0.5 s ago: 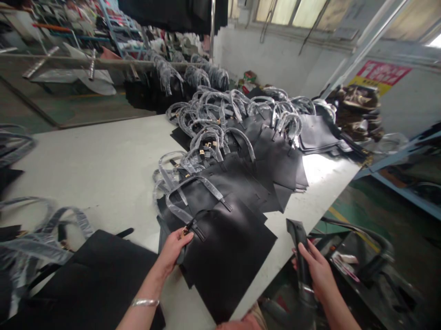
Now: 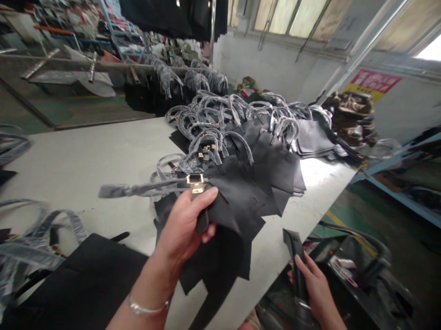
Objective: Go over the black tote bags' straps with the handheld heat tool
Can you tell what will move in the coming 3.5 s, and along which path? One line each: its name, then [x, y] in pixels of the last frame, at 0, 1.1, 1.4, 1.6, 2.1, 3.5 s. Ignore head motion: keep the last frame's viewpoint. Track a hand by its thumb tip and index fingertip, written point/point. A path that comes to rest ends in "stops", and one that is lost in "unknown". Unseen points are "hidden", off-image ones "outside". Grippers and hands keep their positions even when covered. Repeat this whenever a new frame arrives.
black handheld tool with hose: [298, 268] [231, 251] [223, 244] [223, 237] [245, 262] [273, 238]
black tote panel with wrapped handle: [224, 252] [252, 257] [250, 257] [250, 260] [246, 257] [242, 264]
left hand: [215, 182]/[228, 185] [241, 277]/[239, 263] [240, 275]/[239, 261] [239, 275]/[239, 258] [235, 271]/[235, 255] [235, 268]/[236, 257]
right hand: [293, 254]/[296, 248] [223, 246]/[220, 233] [209, 237]/[208, 226] [211, 227]/[212, 217] [238, 254]/[238, 244] [266, 225]/[266, 221]

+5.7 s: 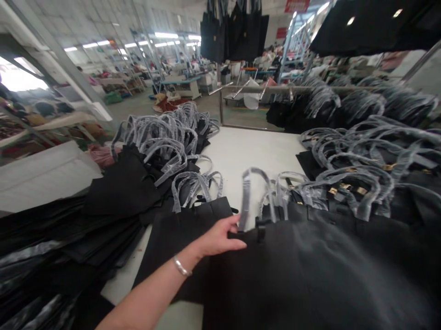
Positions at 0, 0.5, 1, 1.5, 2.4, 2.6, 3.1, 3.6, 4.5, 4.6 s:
black tote panel with wrapped handle: [276, 284] [189, 241] stops
black tote panel with wrapped handle: [358, 261] [358, 261] [361, 276] [357, 309] outside outside outside stops
left hand: [247, 247]/[250, 219] [220, 228]/[220, 221] [300, 252]/[290, 233] [299, 303]/[300, 282] outside outside outside outside outside outside

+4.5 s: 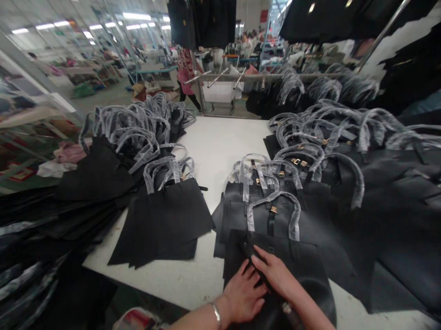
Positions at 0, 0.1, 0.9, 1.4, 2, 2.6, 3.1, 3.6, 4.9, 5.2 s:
black handheld tool with hose: [262, 270] [252, 259] hidden hidden [282, 286] [280, 285] [283, 296] [301, 289] outside outside
black tote panel with wrapped handle: [276, 282] [276, 282] hidden hidden [257, 270] [256, 270] [258, 271] [258, 275] [239, 254] [271, 281]
right hand: [254, 256]/[252, 246] [242, 246]/[243, 237] unknown

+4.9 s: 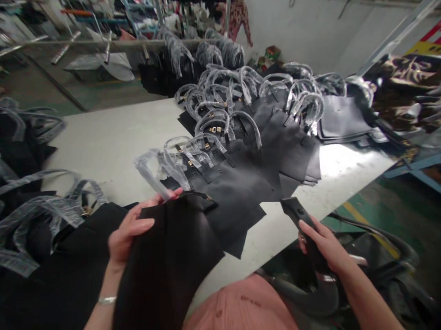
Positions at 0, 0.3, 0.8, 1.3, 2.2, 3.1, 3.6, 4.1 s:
black handheld tool with hose: [309, 237] [301, 237] [256, 235] [236, 218] hidden [212, 210] [221, 223] [204, 239]
black tote panel with wrapped handle: [169, 261] [200, 264] [210, 240] [200, 245] stops
left hand: [156, 219]/[168, 203] [212, 184]/[211, 186] [222, 245]/[222, 231] [224, 247]/[223, 230] [228, 248]/[223, 230] [227, 247]/[222, 230] [226, 247]/[222, 231] [229, 248]/[226, 238]
right hand: [297, 221]/[293, 215] [291, 225]/[290, 213] [243, 227]/[244, 215] [225, 207]/[226, 197] unknown

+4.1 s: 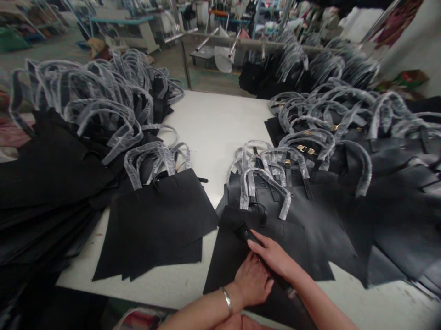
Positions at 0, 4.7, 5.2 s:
black tote panel with wrapped handle: [293, 220] [293, 220] [280, 230]
left hand: [276, 282]/[272, 267] [195, 194]/[197, 186] [286, 207]/[281, 191]

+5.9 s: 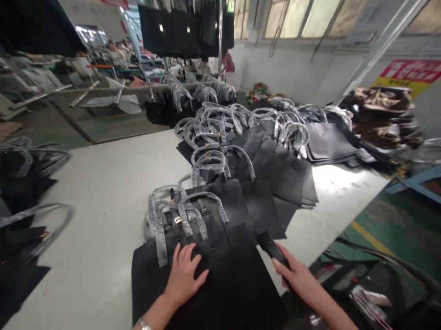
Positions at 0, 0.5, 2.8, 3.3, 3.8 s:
black handheld tool with hose: [279, 261] [265, 242] [214, 267] [212, 265] [201, 281]
black tote panel with wrapped handle: [217, 284] [213, 285] [225, 278] stops
left hand: [204, 269]/[205, 256] [237, 278]/[238, 257] [244, 283]/[246, 277] unknown
right hand: [273, 259]/[272, 245] [253, 229]/[250, 227] [201, 265]/[203, 249] [195, 262]/[198, 250] [190, 280]/[193, 261]

